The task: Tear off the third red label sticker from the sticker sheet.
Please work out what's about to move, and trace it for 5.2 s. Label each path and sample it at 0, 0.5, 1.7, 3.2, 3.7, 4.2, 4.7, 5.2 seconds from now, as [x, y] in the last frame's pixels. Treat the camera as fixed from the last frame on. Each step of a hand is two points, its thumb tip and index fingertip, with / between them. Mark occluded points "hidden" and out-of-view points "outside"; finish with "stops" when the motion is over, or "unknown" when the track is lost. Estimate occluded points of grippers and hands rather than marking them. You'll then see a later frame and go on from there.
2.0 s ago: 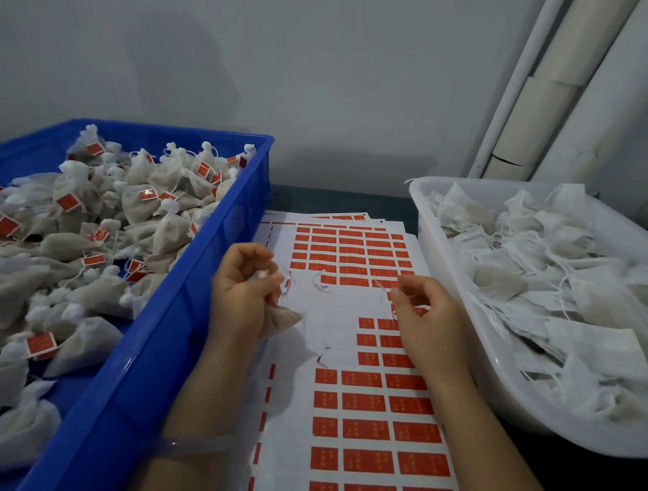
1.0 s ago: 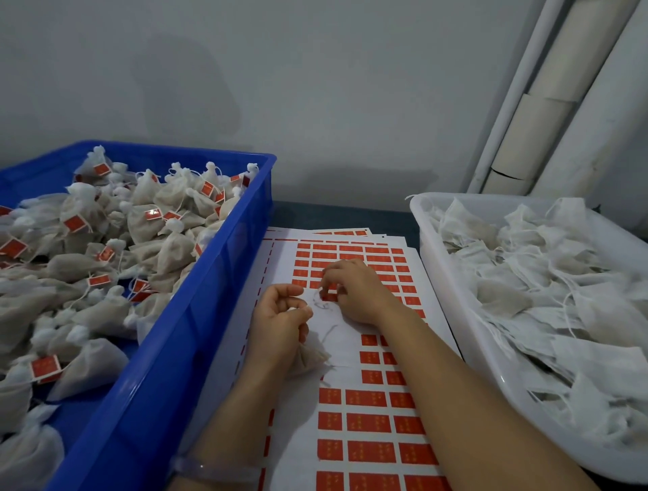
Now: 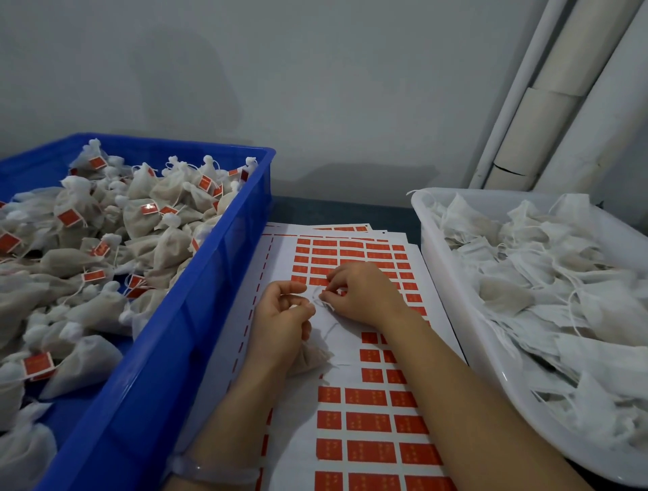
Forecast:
thin white sticker border strip: [322, 299] [324, 298] [331, 284] [333, 281] [329, 284] [330, 275] [333, 278] [327, 287]
right hand: [318, 290]/[322, 284] [315, 288]/[323, 286] [329, 271]/[328, 269] [335, 277]/[353, 250] [323, 286]/[325, 258] [335, 277]/[331, 254] [345, 262]/[351, 253] [318, 289]/[332, 284]

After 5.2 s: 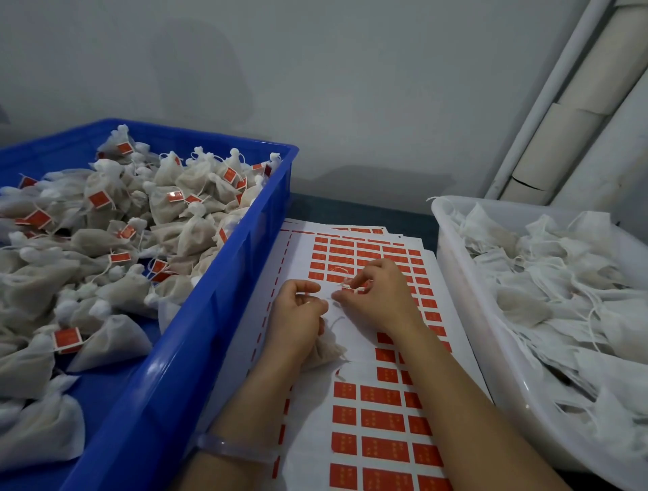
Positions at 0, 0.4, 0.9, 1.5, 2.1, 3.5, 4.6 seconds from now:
thin white sticker border strip: [347, 285] [353, 289] [352, 292] [359, 272] [363, 278] [397, 279] [409, 276]
right hand: [335, 287]/[348, 284] [379, 249]/[378, 247] [349, 287]/[345, 285] [361, 256]/[363, 262] [383, 239]/[395, 243] [420, 288]/[435, 287] [333, 290]/[346, 279]

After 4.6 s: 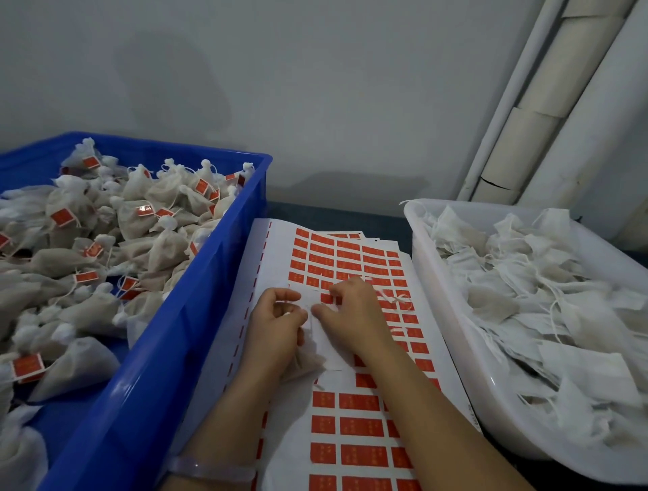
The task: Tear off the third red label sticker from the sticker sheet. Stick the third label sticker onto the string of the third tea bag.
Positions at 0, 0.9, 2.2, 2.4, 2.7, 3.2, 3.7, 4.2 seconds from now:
filled white drawstring tea bag: [305, 362] [307, 358] [326, 369] [327, 374] [324, 364] [323, 372] [325, 372] [327, 377]
red label sticker: hidden [369, 269] [386, 295] [385, 298] [376, 317] [345, 342] [339, 326] [337, 328]
left hand: [299, 304]/[300, 292] [312, 304]/[313, 301] [327, 335]/[319, 332] [327, 345]/[311, 334] [330, 327]/[320, 324] [327, 334]/[329, 332] [339, 337]/[350, 316] [347, 345]/[356, 313]
right hand: [310, 297]/[324, 286] [376, 258]/[377, 261] [393, 298]/[385, 292] [394, 302]/[380, 295] [379, 315]/[359, 318] [344, 334]/[339, 346] [343, 324]/[348, 314] [343, 324]/[355, 310]

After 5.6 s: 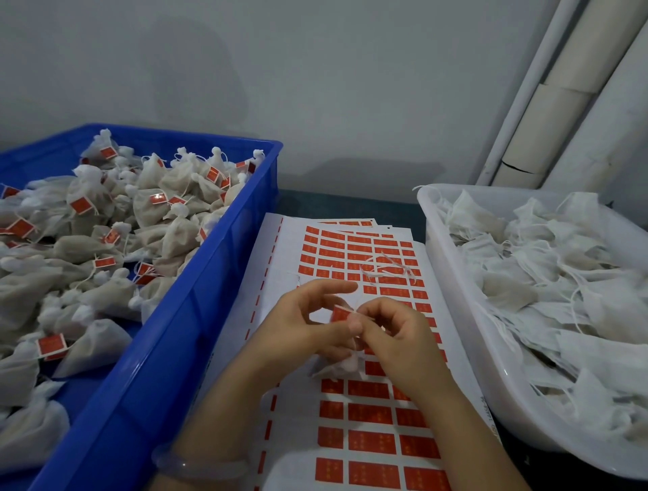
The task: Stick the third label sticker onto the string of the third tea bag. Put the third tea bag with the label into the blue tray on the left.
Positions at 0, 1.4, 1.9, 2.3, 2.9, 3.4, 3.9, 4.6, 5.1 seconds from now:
filled white drawstring tea bag: [337, 364] [331, 353] [330, 352] [332, 354] [331, 349] [331, 352] [332, 354] [328, 344] [222, 156]
red label sticker: [341, 315] [353, 302] [357, 301] [355, 296] [352, 296] [352, 302] [351, 305] [350, 284] [258, 167]
left hand: [363, 325]/[361, 284] [349, 300]/[338, 290] [349, 296]/[352, 291] [347, 296]/[352, 297] [343, 288]/[346, 287] [344, 292]/[347, 292] [346, 296]/[348, 297] [329, 276]/[339, 275] [307, 288]/[318, 280]
right hand: [348, 310]/[349, 317] [357, 301]/[356, 293] [360, 306]/[361, 293] [356, 305]/[365, 295] [362, 295]/[371, 290] [359, 304]/[361, 297] [353, 301]/[361, 288] [335, 316]/[340, 316] [241, 164]/[246, 152]

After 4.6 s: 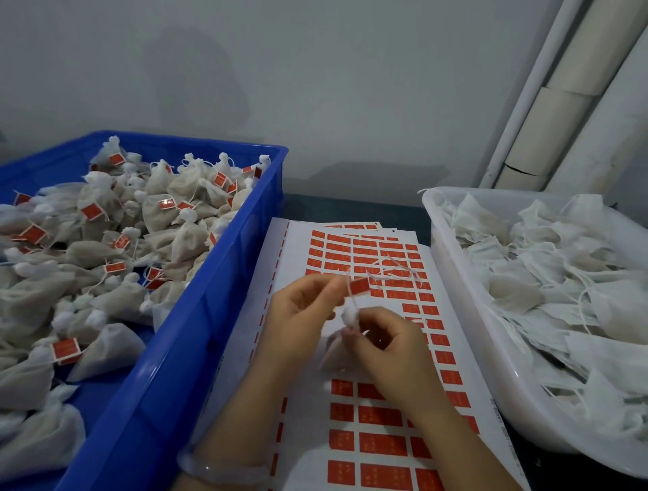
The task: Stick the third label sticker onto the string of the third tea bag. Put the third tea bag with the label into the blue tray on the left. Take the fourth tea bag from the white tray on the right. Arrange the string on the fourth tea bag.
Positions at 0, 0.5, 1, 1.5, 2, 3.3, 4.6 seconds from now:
filled white drawstring tea bag: [340, 346] [241, 166] [174, 263] stops
red label sticker: [358, 286] [266, 169] [196, 232] [139, 283] stops
white drawstring tea bag: hidden hidden hidden hidden [492, 258] [364, 323] [369, 333]
left hand: [339, 279]/[347, 278] [315, 291]/[326, 283] [339, 299]/[338, 292] [344, 311]/[343, 312] [343, 306]/[343, 308] [345, 291]/[352, 284] [320, 269]/[333, 271]
right hand: [344, 318]/[349, 319] [252, 170]/[256, 158] [274, 226]/[278, 194] [456, 250]/[465, 254] [483, 219]/[476, 208] [383, 288]/[379, 274] [369, 304]/[368, 296]

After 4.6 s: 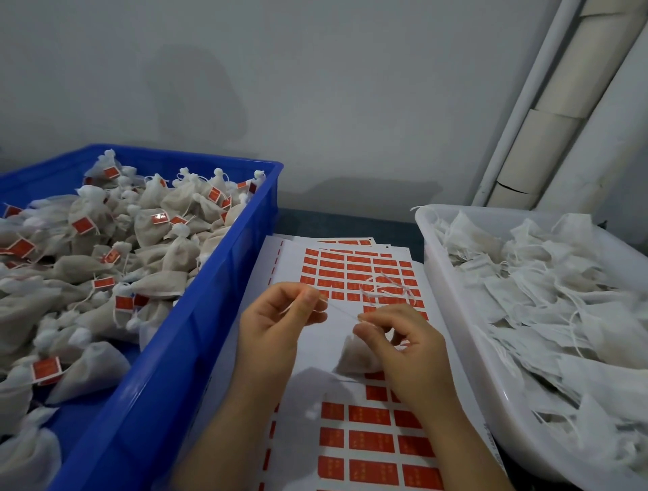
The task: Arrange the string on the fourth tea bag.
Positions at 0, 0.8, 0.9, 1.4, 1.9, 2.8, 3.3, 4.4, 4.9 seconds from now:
white drawstring tea bag: [359, 354] [359, 348] [354, 355] [351, 359] [352, 337] [354, 348] [351, 339] [347, 366] [343, 372]
left hand: [310, 289]/[324, 290] [344, 311]/[351, 308] [344, 311]/[350, 305] [336, 307]/[354, 326] [346, 316]/[355, 339] [353, 317]/[347, 332] [344, 308]/[363, 316] [356, 329]/[357, 324] [360, 343]/[368, 310]
right hand: [360, 324]/[359, 316] [356, 320]/[358, 298] [356, 326]/[359, 307] [337, 338]/[332, 326] [352, 340]/[336, 339] [365, 325]/[357, 323] [343, 332]/[337, 330] [355, 327]/[339, 310] [360, 332]/[334, 327]

